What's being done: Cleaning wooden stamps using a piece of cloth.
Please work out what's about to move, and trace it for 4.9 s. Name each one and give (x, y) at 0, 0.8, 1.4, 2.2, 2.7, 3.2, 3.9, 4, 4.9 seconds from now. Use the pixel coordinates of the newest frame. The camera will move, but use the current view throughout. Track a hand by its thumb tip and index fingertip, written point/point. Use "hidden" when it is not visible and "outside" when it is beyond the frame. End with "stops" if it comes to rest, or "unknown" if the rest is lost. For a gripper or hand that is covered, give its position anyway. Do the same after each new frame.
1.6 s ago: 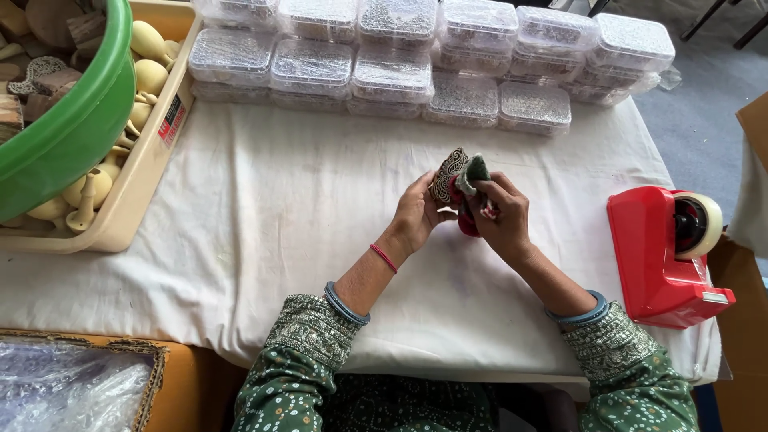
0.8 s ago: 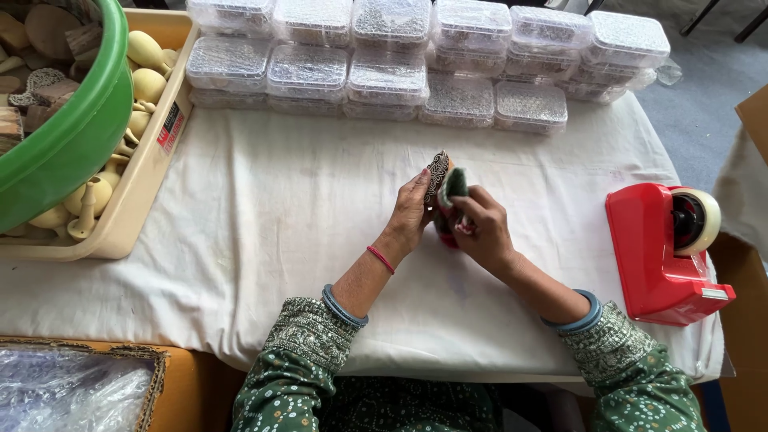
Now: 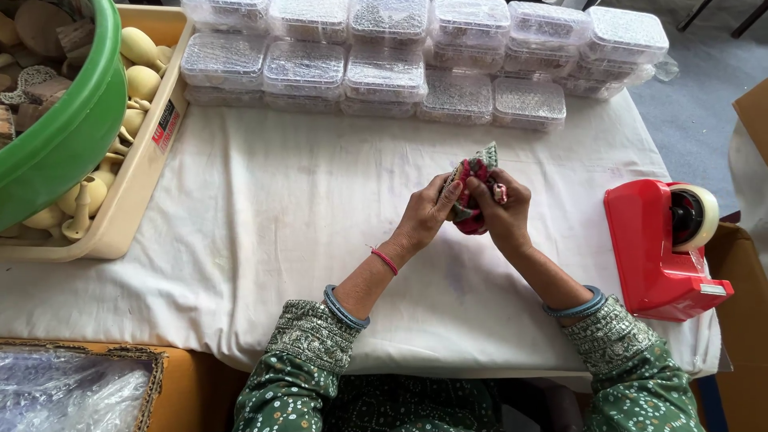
red and green knitted cloth: (473, 192) (457, 197) (461, 187) (469, 179) (433, 225) (460, 239) (460, 239) (460, 239) (427, 219)
oblong carved wooden stamp: (452, 184) (429, 166) (431, 184) (445, 178) (431, 161) (459, 186) (531, 165) (530, 169) (527, 179)
left hand: (457, 182)/(462, 180) (421, 162)/(433, 168) (430, 167)/(433, 169) (438, 177)/(440, 175) (418, 169)/(425, 156) (445, 183)/(453, 173) (452, 184)/(449, 175) (455, 186)/(451, 175) (325, 78)/(314, 46)
right hand: (469, 184)/(469, 179) (456, 211)/(461, 196) (449, 209)/(457, 187) (465, 195)/(468, 173) (447, 248)/(434, 230) (466, 203)/(465, 163) (528, 176)/(548, 163) (527, 180)/(547, 165) (433, 225)/(414, 211)

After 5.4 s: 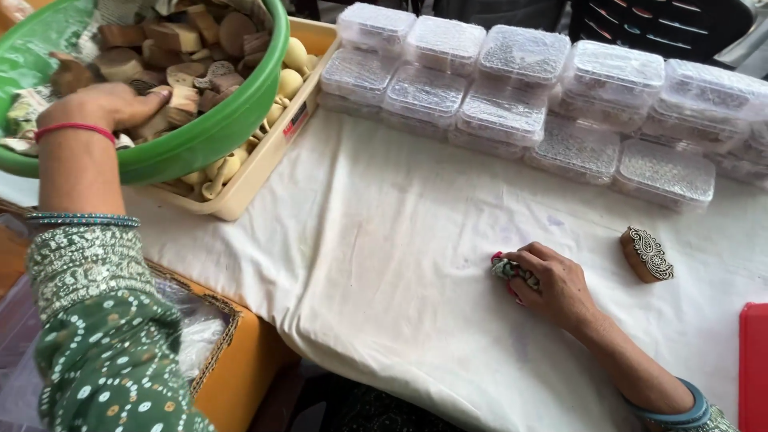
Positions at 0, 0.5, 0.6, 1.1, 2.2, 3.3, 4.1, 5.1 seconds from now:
red and green knitted cloth: (511, 271) (505, 268) (505, 267) (506, 270) (505, 272) (579, 222) (540, 223) (532, 224)
round carved wooden stamp: hidden hidden hidden hidden outside (533, 214) (525, 222) (532, 210)
left hand: (166, 95)/(136, 97) (162, 27)/(153, 25) (193, 24)/(178, 25) (248, 23)/(242, 12) outside (519, 191)/(544, 210) (527, 195)/(537, 222) (522, 195)/(546, 209)
right hand: (515, 279)/(506, 255) (508, 276)/(498, 253) (508, 275)/(498, 252) (511, 277)/(500, 253) (508, 278)/(494, 250) (574, 229)/(585, 211) (537, 233)/(550, 219) (527, 236)/(534, 224)

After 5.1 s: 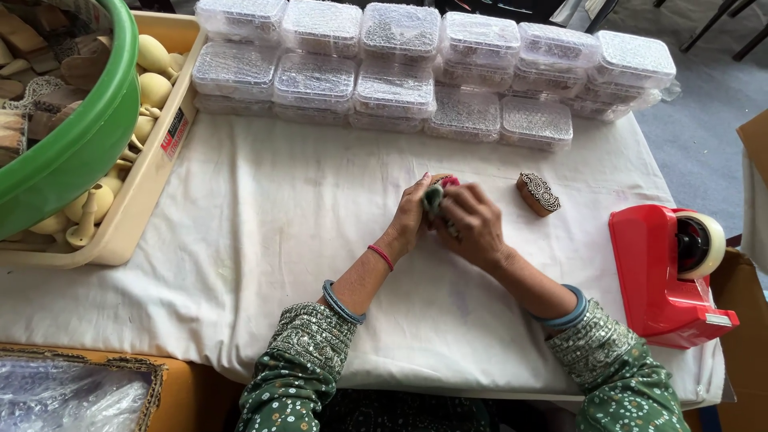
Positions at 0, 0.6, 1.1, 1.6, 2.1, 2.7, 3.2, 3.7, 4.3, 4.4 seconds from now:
red and green knitted cloth: (439, 200) (438, 197) (431, 208) (456, 198) (455, 199) (476, 186) (459, 190) (467, 196) stops
round carved wooden stamp: (436, 186) (431, 187) (427, 185) (434, 188) (432, 186) (448, 196) (441, 194) (445, 194) (440, 187) (435, 181)
left hand: (424, 174)/(447, 182) (427, 174)/(445, 190) (404, 166)/(432, 171) (422, 166)/(438, 190) (417, 164)/(442, 184) (460, 197)/(451, 196) (437, 205)/(438, 185) (447, 201)/(446, 181) (438, 179)/(443, 180) (433, 175)/(436, 175)
right hand: (438, 213)/(442, 200) (436, 208)/(445, 200) (440, 218)/(435, 205) (455, 191)/(455, 179) (455, 202)/(455, 188) (480, 176)/(478, 164) (464, 191)/(460, 175) (472, 183)/(468, 171) (466, 181)/(465, 176) (465, 181)/(464, 175)

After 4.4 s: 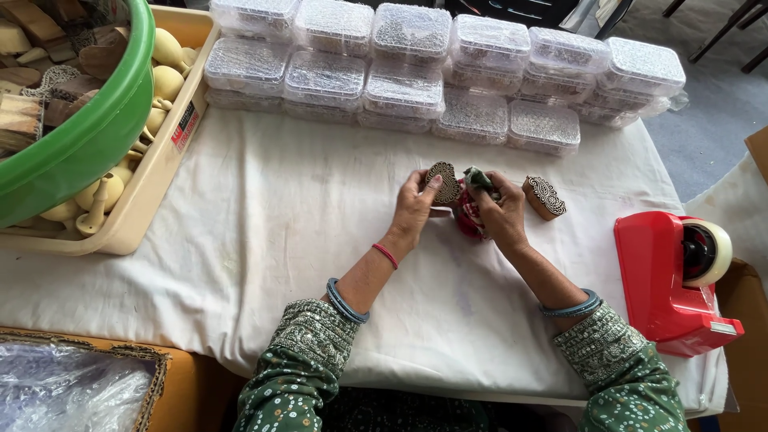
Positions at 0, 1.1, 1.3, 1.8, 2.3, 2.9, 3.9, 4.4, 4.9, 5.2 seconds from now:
red and green knitted cloth: (474, 202) (456, 191) (442, 203) (450, 207) (465, 197) (489, 180) (464, 192) (468, 185) (460, 213) (470, 208)
round carved wooden stamp: (442, 182) (440, 172) (439, 174) (436, 176) (444, 180) (448, 190) (444, 194) (448, 194) (448, 184) (464, 170)
left hand: (440, 176)/(443, 176) (436, 173)/(425, 175) (434, 175)/(422, 178) (440, 180)/(424, 167) (440, 180)/(431, 172) (450, 194)/(446, 177) (429, 180)/(448, 168) (429, 178)/(448, 169) (437, 175)/(448, 164) (469, 219)/(471, 190)
right hand: (472, 183)/(471, 177) (455, 198)/(458, 173) (447, 212)/(444, 191) (456, 211)/(457, 194) (467, 197)/(471, 177) (500, 170)/(502, 156) (460, 202)/(464, 186) (466, 193)/(468, 178) (460, 188)/(451, 193) (470, 183)/(460, 190)

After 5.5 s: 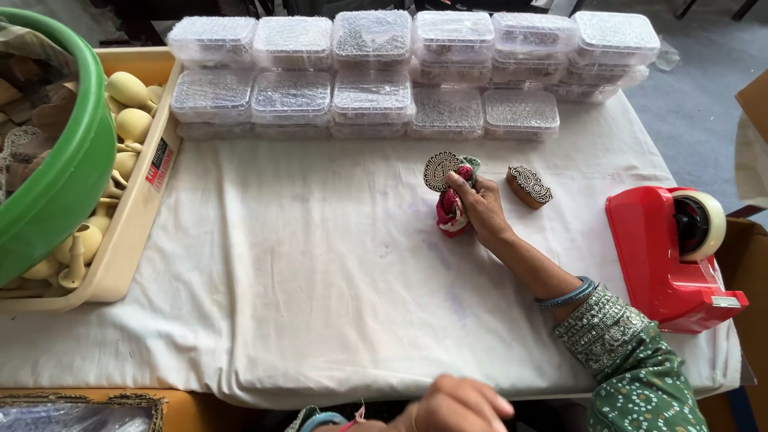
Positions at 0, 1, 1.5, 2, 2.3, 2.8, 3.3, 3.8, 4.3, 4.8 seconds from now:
red and green knitted cloth: (455, 203) (449, 201) (449, 203) (447, 199) (455, 179) (448, 179) (443, 179) (441, 179) (429, 191) (422, 199)
round carved wooden stamp: (442, 170) (437, 169) (436, 171) (431, 171) (429, 169) (426, 189) (428, 190) (430, 193) (425, 196) (425, 183)
left hand: outside outside outside (422, 161)/(421, 153) (422, 167)/(425, 167) (412, 165)/(434, 163) (416, 170)/(439, 165) (419, 171)/(440, 165) (416, 170)/(437, 163) (405, 164)/(436, 164)
right hand: (453, 175)/(447, 185) (448, 174)/(444, 187) (447, 175)/(442, 185) (444, 176)/(437, 180) (442, 178)/(446, 168) (444, 184)/(445, 163) (441, 187)/(442, 172) (439, 189)/(440, 172) (432, 199)/(432, 182) (431, 205)/(426, 186)

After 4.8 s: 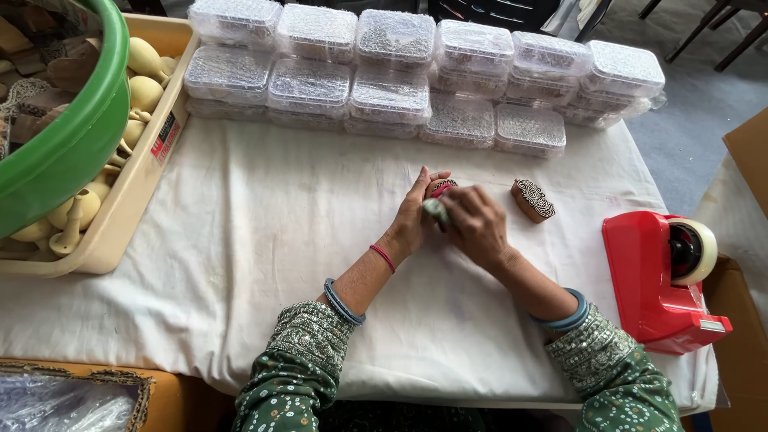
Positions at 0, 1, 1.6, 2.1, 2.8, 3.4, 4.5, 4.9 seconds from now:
red and green knitted cloth: (437, 206) (462, 193) (477, 181) (466, 189) (461, 199) (483, 185) (435, 226) (472, 196)
round carved wooden stamp: (439, 191) (437, 187) (442, 183) (440, 181) (439, 172) (449, 178) (434, 188) (438, 187)
left hand: (422, 170)/(451, 173) (424, 169)/(441, 171) (443, 185)/(433, 167) (431, 177)/(425, 178) (436, 178)/(425, 168) (442, 181)/(439, 175) (424, 172)/(439, 183) (427, 168)/(447, 191)
right hand: (445, 213)/(443, 194) (461, 193)/(461, 177) (465, 183)/(468, 176) (459, 194)/(462, 177) (455, 205)/(457, 186) (466, 188)/(472, 170) (443, 229)/(431, 213) (469, 200)/(466, 184)

